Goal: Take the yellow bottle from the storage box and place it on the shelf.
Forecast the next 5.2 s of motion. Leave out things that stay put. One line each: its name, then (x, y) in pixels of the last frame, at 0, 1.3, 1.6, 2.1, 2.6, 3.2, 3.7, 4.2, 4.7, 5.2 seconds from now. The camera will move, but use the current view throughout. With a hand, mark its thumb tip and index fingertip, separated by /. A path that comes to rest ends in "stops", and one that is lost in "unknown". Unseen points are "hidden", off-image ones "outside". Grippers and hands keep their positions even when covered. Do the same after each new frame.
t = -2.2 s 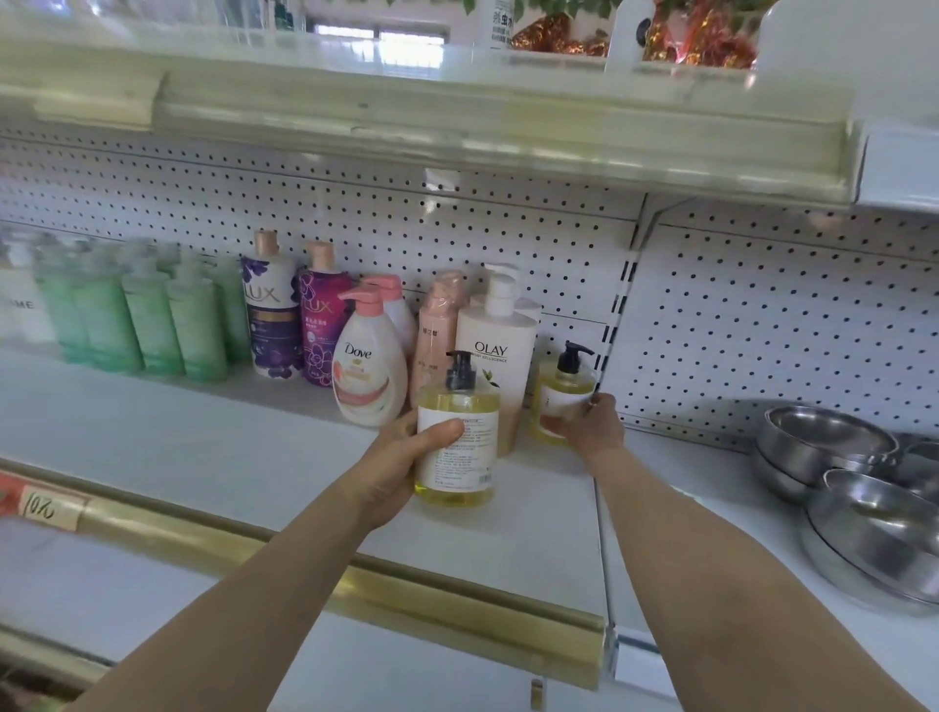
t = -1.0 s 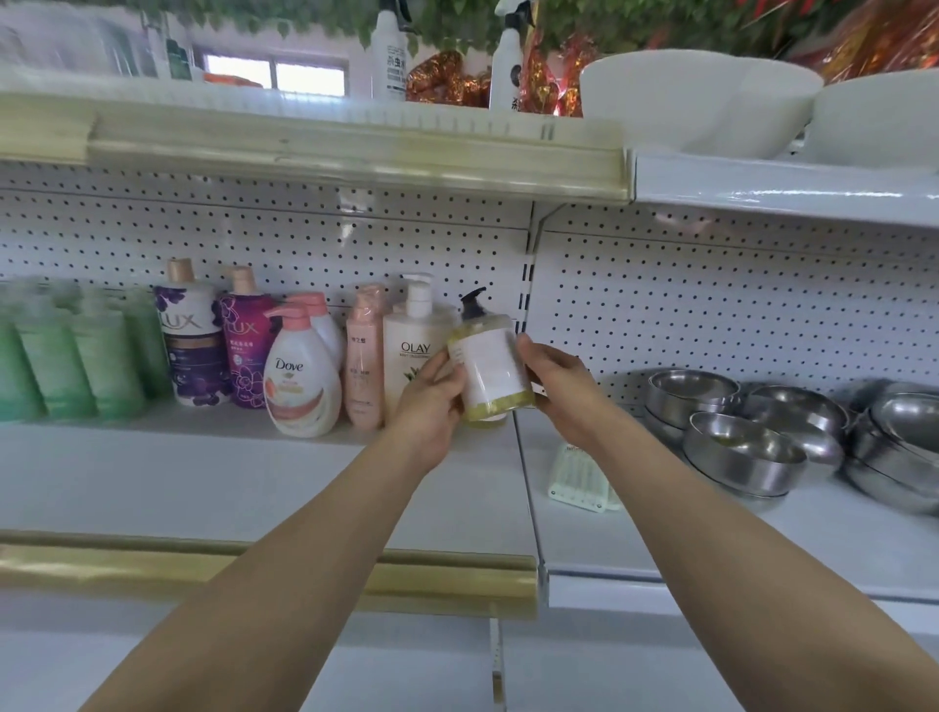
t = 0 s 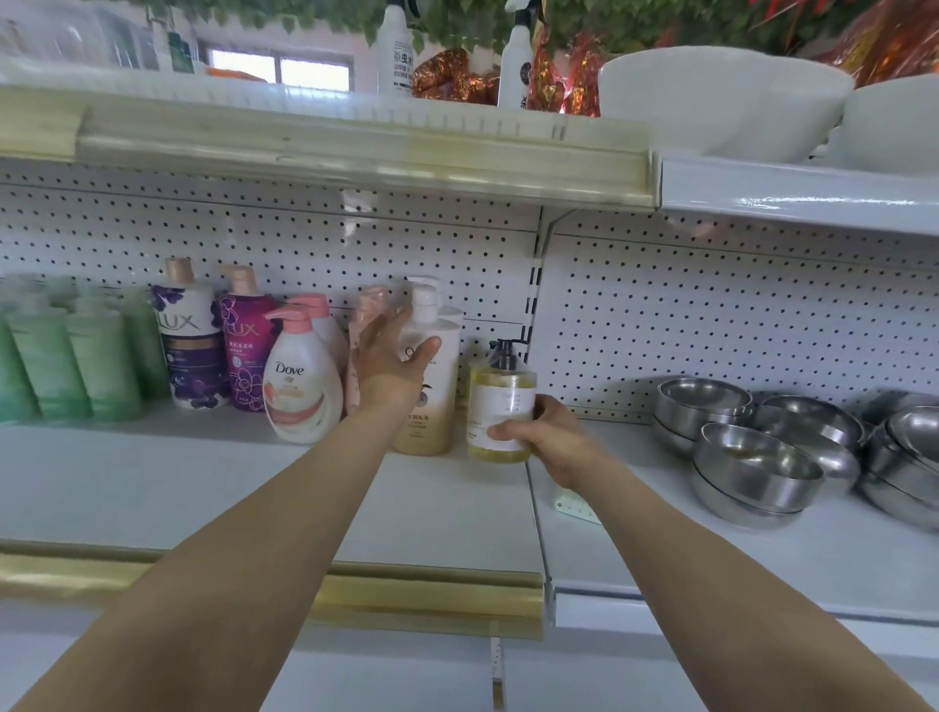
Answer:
yellow pump bottle with white label: (500, 411) (487, 425) (485, 422) (484, 420) (484, 415) (483, 413) (473, 400) stops
right hand: (490, 441)/(503, 410) (480, 437)/(503, 409) (481, 435)/(507, 407) (476, 435)/(504, 393) (472, 426)/(507, 390) (463, 396)/(516, 361) (347, 398)/(370, 389) (332, 374)/(357, 381) (351, 355)/(368, 291) (364, 360)/(370, 287)

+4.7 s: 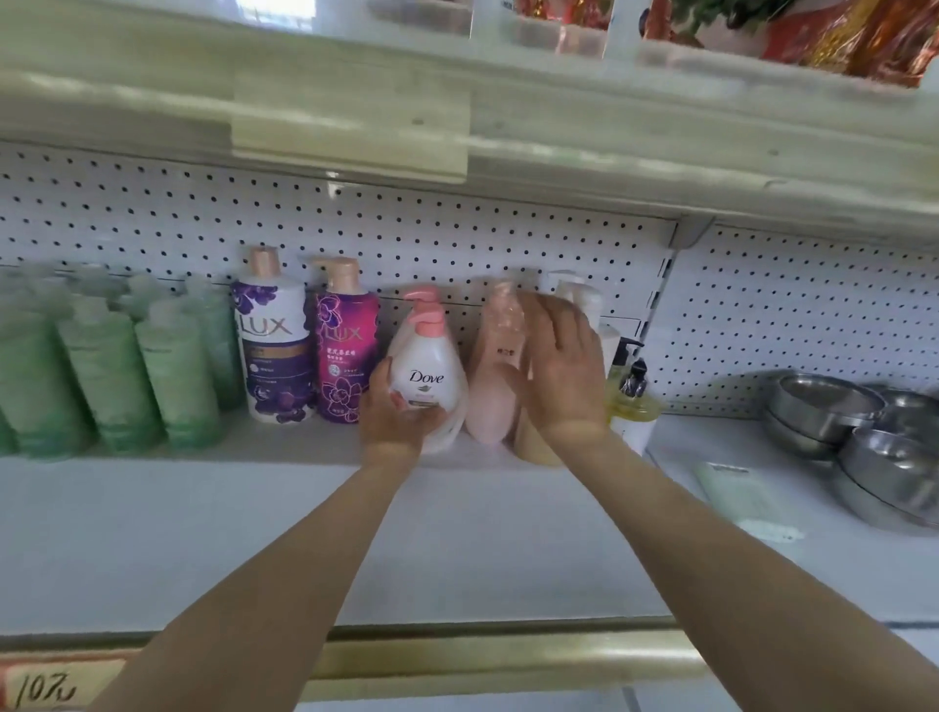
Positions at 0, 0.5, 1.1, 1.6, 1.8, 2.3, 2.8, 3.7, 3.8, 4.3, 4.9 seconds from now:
left hand: (448, 410)/(394, 365) (447, 418)/(387, 362) (322, 364)/(251, 322) (298, 302)/(245, 230) (292, 313)/(269, 267) (287, 318)/(281, 268) (278, 294)/(259, 233) (117, 375)/(137, 305) (118, 377)/(143, 303) outside outside
right hand: (501, 369)/(528, 296) (500, 370)/(506, 285) (384, 316)/(423, 259) (328, 315)/(354, 244) (332, 322)/(342, 256) (342, 325)/(345, 260) (314, 285)/(330, 224) (158, 363)/(170, 300) (158, 362)/(170, 298) outside/(22, 287) (5, 364)/(23, 293)

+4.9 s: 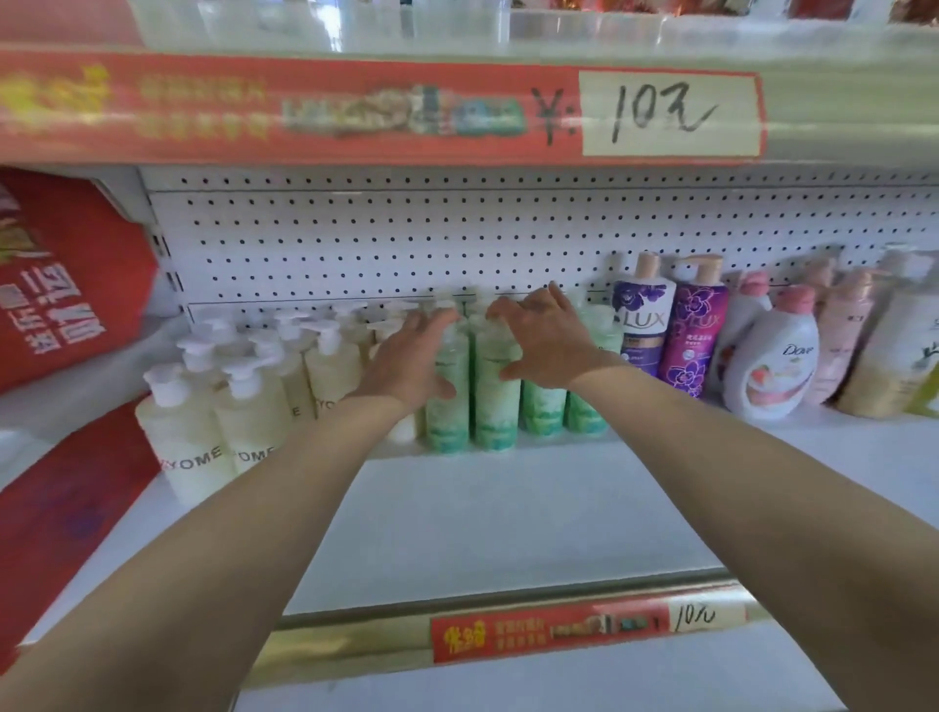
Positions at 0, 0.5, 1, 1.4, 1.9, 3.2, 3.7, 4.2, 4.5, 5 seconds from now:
cream ZYOME pump bottle: (186, 446) (186, 446) (186, 446) (186, 451) (198, 438) (166, 425) (166, 425) (166, 425) (166, 425) (175, 439)
left hand: (450, 390)/(459, 318) (439, 372)/(432, 278) (245, 388)/(197, 317) (207, 436)/(179, 377) (219, 422)/(212, 372) (228, 359)/(157, 288) (337, 397)/(342, 323) (350, 392)/(353, 321) (322, 375)/(306, 290) (209, 429)/(201, 343)
right hand: (497, 373)/(493, 313) (480, 359)/(486, 287) (281, 371)/(297, 317) (234, 430)/(253, 356) (245, 410)/(278, 352) (278, 356)/(311, 307) (383, 374)/(373, 310) (402, 375)/(370, 314) (347, 363)/(355, 298) (237, 417)/(238, 345)

